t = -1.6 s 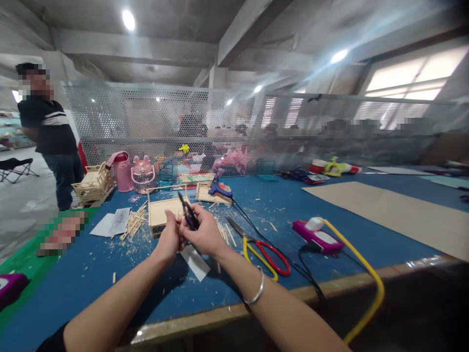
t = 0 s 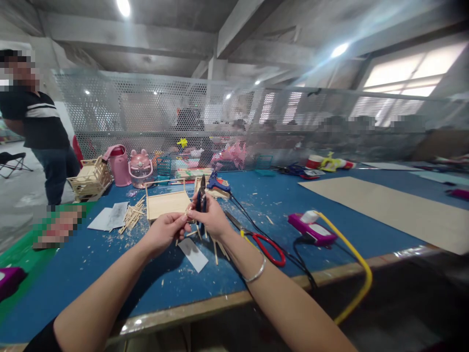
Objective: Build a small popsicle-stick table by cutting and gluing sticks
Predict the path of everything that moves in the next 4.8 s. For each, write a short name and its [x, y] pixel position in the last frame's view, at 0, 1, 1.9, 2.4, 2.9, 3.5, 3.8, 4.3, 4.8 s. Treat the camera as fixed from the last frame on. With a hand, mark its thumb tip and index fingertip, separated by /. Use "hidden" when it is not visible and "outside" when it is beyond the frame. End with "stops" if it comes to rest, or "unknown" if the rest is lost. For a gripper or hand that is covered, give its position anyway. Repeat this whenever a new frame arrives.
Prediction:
blue-handled cutting pliers: [202, 197] [208, 193] [201, 196] [193, 209] [192, 211] [191, 212] [189, 213] [183, 212] [182, 211]
short wooden stick: [186, 213] [187, 215] [180, 214] [176, 208] [176, 210] [177, 209] hidden hidden hidden
left hand: [193, 215]/[191, 228] [192, 219]/[194, 224] [188, 218]/[187, 217] [184, 211]/[182, 210] [182, 213]/[181, 217] [180, 209]/[178, 221] [179, 209]/[180, 219] [174, 207]/[174, 218] [173, 205]/[172, 218]
right hand: [187, 213]/[194, 200] [191, 208]/[198, 197] [192, 209]/[191, 192] [197, 219]/[189, 197] [198, 220]/[187, 204] [200, 223]/[185, 213] [196, 223]/[183, 211] [192, 223]/[184, 203] [193, 220]/[187, 199]

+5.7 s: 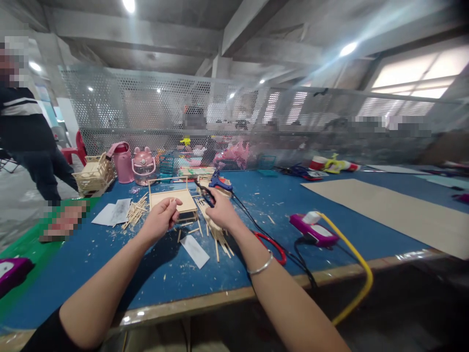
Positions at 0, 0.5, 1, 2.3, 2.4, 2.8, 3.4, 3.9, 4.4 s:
blue-handled cutting pliers: [205, 193] [218, 203] [230, 213] stops
short wooden stick: [176, 202] [179, 207] [183, 214] hidden hidden hidden [144, 198] hidden hidden
left hand: [181, 200]/[181, 205] [186, 209]/[187, 203] [194, 216]/[181, 196] [189, 218]/[189, 206] [189, 219]/[189, 208] [186, 214]/[188, 200] [160, 209]/[148, 200] [160, 202]/[159, 197] [161, 221]/[155, 213]
right hand: [208, 209]/[202, 191] [214, 214]/[224, 203] [187, 212]/[187, 225] [184, 210]/[181, 220] [184, 210]/[181, 221] [184, 207]/[179, 217] [187, 206]/[188, 210] [187, 197]/[186, 199] [188, 199]/[188, 202]

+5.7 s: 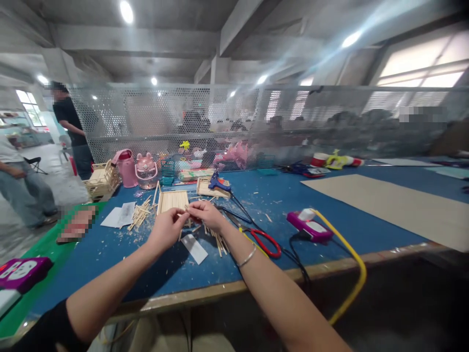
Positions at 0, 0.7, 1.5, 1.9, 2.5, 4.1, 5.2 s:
short wooden stick: [184, 211] [185, 216] [181, 217] [182, 215] hidden hidden [157, 218]
right hand: [187, 208]/[189, 216] [188, 208]/[196, 209] [187, 212]/[198, 208] [186, 214]/[197, 210] [191, 213]/[201, 206] stops

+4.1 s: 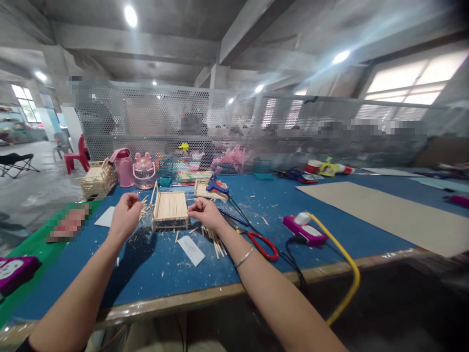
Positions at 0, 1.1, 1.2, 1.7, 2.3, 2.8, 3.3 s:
short wooden stick: hidden [154, 217] [154, 217] [155, 216] hidden hidden [147, 208]
short wooden stick: [188, 212] [188, 212] [188, 211] [188, 211] [193, 199] [191, 205] [188, 206]

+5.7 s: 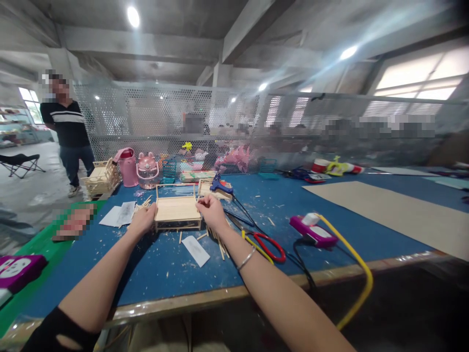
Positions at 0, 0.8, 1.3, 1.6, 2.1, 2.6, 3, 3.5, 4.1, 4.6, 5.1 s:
short wooden stick: hidden [148, 199] [152, 208] [155, 211] [155, 212] [155, 212] [154, 210] [155, 210] [154, 210] [154, 210] [162, 212]
short wooden stick: [198, 199] [206, 200] [201, 201] [200, 206] [200, 209] [200, 210] [198, 209] [199, 209] [198, 209] [198, 208] [193, 210]
left hand: [156, 204]/[157, 215] [153, 202]/[151, 207] [157, 214]/[153, 217] [158, 216]/[155, 217] [159, 219]/[156, 221] [159, 219]/[155, 221] [159, 217]/[155, 220] [158, 215]/[155, 219] [155, 216]/[154, 220] [156, 216]/[154, 219] [166, 213]/[165, 221]
right hand: [197, 205]/[207, 205] [206, 192]/[205, 204] [202, 199]/[200, 198] [199, 209]/[199, 203] [199, 214]/[200, 213] [200, 217]/[202, 219] [201, 215]/[201, 219] [201, 215]/[200, 219] [200, 213]/[199, 217] [200, 212]/[199, 217] [193, 214]/[193, 218]

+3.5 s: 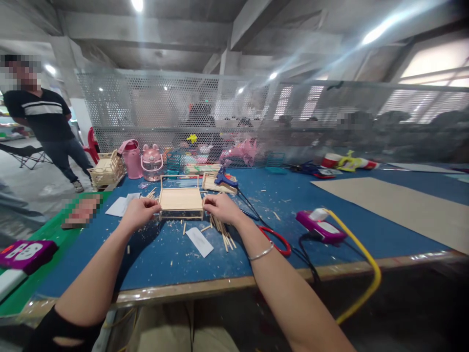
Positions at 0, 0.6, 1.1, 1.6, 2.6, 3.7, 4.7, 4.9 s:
blue-handled cutting pliers: [235, 209] [235, 209] [235, 209] [235, 209] [235, 209] [225, 206] [206, 177] [208, 179]
short wooden stick: [160, 201] [158, 201] [159, 202] [166, 203] [183, 207] [180, 206] [197, 201] [196, 204]
short wooden stick: [204, 201] [202, 201] [203, 201] [198, 203] [186, 207] hidden hidden hidden
left hand: [163, 207]/[160, 211] [160, 207]/[159, 211] [160, 207]/[158, 210] [171, 205]/[169, 212] [189, 209]/[189, 213] [183, 208]/[184, 208] [202, 201]/[200, 209] [199, 205]/[198, 212]
right hand: [206, 207]/[204, 211] [204, 205]/[203, 209] [204, 205]/[203, 209] [197, 206]/[197, 210] [184, 210]/[188, 215] [219, 217]/[225, 220] [201, 192]/[203, 189] [198, 198]/[194, 190]

